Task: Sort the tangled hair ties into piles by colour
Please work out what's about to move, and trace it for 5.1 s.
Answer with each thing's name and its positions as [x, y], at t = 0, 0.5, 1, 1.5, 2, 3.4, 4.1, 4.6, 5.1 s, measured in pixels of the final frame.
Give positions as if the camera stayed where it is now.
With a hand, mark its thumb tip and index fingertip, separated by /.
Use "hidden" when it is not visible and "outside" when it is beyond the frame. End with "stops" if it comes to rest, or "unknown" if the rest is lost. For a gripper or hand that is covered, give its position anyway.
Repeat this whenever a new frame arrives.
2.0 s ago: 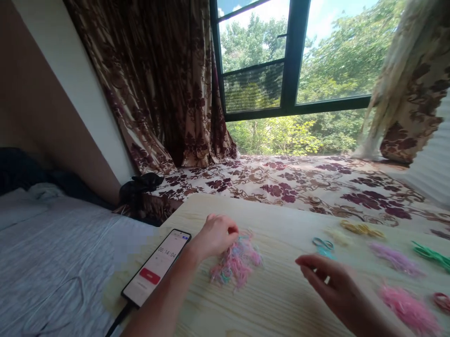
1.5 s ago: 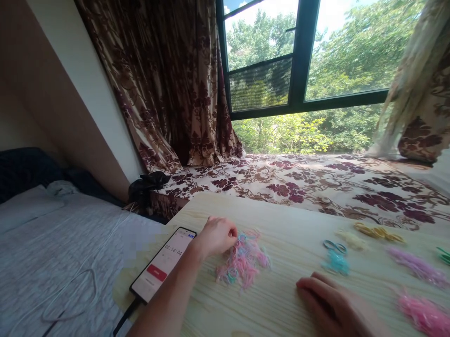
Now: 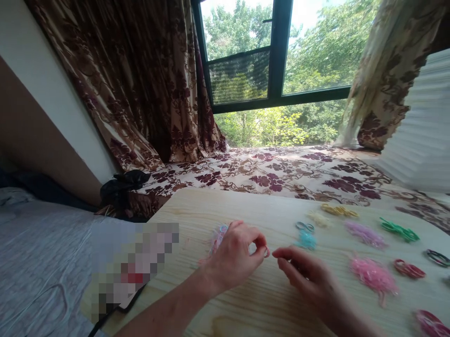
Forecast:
dusty pink hair tie: [266, 253] [276, 257] [274, 255] [314, 241] [449, 309] hidden hidden hidden hidden
left hand: [264, 247]/[266, 253] [272, 253]/[272, 258] [268, 246]/[272, 248] [266, 258]/[272, 263] [265, 262]/[268, 270] [258, 246]/[257, 252] [214, 234]/[220, 239] [212, 238]/[221, 242] [214, 231]/[218, 237]
right hand: [277, 258]/[271, 259] [272, 256]/[272, 265] [277, 252]/[278, 265] [319, 242]/[316, 250] outside [367, 245]/[356, 246] [278, 264]/[275, 272] [277, 265]/[275, 275] [277, 269]/[276, 277]

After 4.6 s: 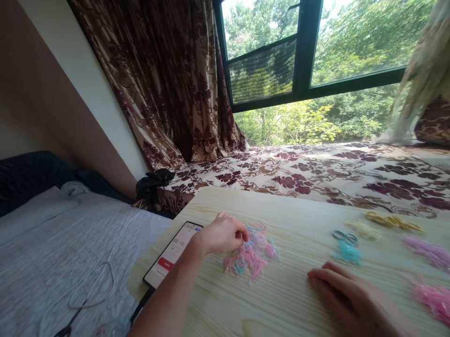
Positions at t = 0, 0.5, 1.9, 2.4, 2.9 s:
reddish pink hair tie: hidden [242, 234] [312, 267] [353, 247] outside
left hand: [238, 239]/[247, 244] [240, 233]/[244, 239] [301, 260]/[307, 262] [299, 270]/[297, 276] [296, 272]/[296, 279]
right hand: [313, 278]/[310, 288] [313, 282]/[310, 290] [317, 265]/[312, 273] [361, 242]/[350, 244] outside

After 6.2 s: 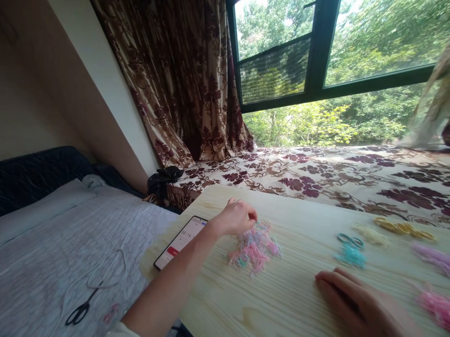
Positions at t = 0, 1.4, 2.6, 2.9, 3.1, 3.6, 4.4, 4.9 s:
small light blue elastic band: hidden [263, 228] [265, 227] [267, 229] [267, 226] [269, 227] [317, 273] [366, 248]
left hand: [252, 220]/[256, 225] [259, 228]/[267, 228] [261, 225]/[267, 224] [264, 227]/[269, 229] [261, 223]/[269, 227] [268, 226]/[269, 225] [323, 278]/[320, 268] [290, 240]/[297, 243]
right hand: [321, 280]/[315, 286] [322, 282]/[317, 291] [322, 280]/[317, 291] [322, 280]/[317, 291] [323, 281]/[316, 290] [322, 281]/[317, 291] [316, 271]/[310, 273] [370, 247]/[366, 252]

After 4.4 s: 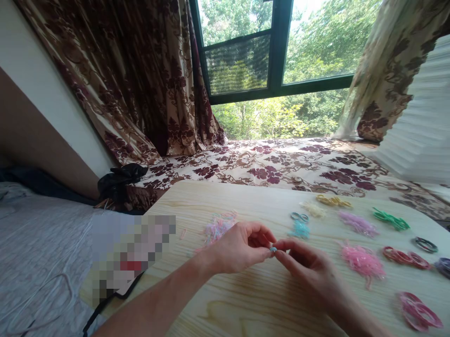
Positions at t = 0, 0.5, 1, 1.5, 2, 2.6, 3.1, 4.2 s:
small light blue elastic band: [273, 250] [309, 221] [303, 218] hidden hidden hidden hidden hidden
small pink elastic band: [183, 233] [183, 233] hidden hidden hidden hidden [183, 238] [264, 244]
left hand: [277, 254]/[276, 245] [252, 225]/[258, 226] [237, 211]/[241, 215] [226, 209]/[231, 213] [220, 212]/[225, 214] [210, 212]/[215, 214] [180, 232]/[182, 235] [259, 246]/[265, 246]
right hand: [272, 249]/[269, 251] [311, 220]/[310, 224] [308, 217]/[304, 222] [297, 231]/[289, 233] [277, 258]/[272, 264] [278, 255]/[272, 258] [278, 257]/[272, 256] [276, 245]/[272, 243]

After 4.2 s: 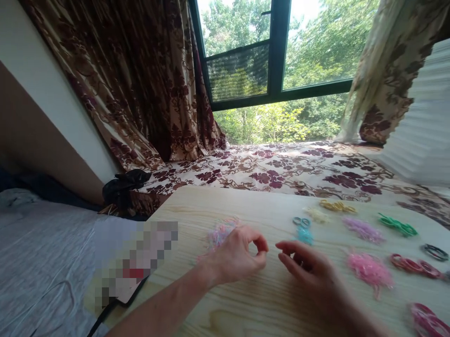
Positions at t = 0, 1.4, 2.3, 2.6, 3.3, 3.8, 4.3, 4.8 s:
small pink elastic band: [266, 251] [357, 243] hidden hidden hidden hidden hidden hidden
left hand: [261, 253]/[267, 253] [247, 227]/[251, 233] [235, 216]/[236, 219] [225, 217]/[229, 221] [214, 215]/[219, 217] [215, 216]/[219, 219] stops
right hand: [279, 252]/[275, 250] [360, 241]/[356, 248] [367, 240]/[351, 244] [296, 256]/[287, 255] [285, 261]/[278, 261] [285, 261]/[280, 266] stops

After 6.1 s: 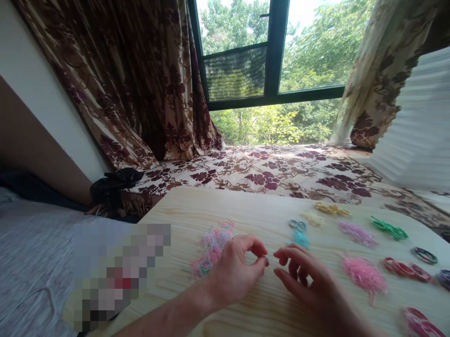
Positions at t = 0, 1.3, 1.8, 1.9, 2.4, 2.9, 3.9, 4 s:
small turquoise elastic band: [267, 256] [272, 259] [285, 252] [289, 246] [308, 237] hidden hidden hidden
left hand: [264, 258]/[267, 256] [265, 259]/[269, 259] [259, 254]/[265, 250] [256, 252]/[263, 248] [254, 249]/[261, 245] [226, 219]/[230, 218] [217, 228]/[226, 229] [218, 228]/[225, 229]
right hand: [278, 266]/[272, 262] [281, 264]/[274, 263] [289, 254]/[283, 258] [295, 249]/[291, 254] [312, 239]/[309, 242] [306, 243]/[299, 242] [282, 261]/[279, 268] [282, 262]/[279, 269]

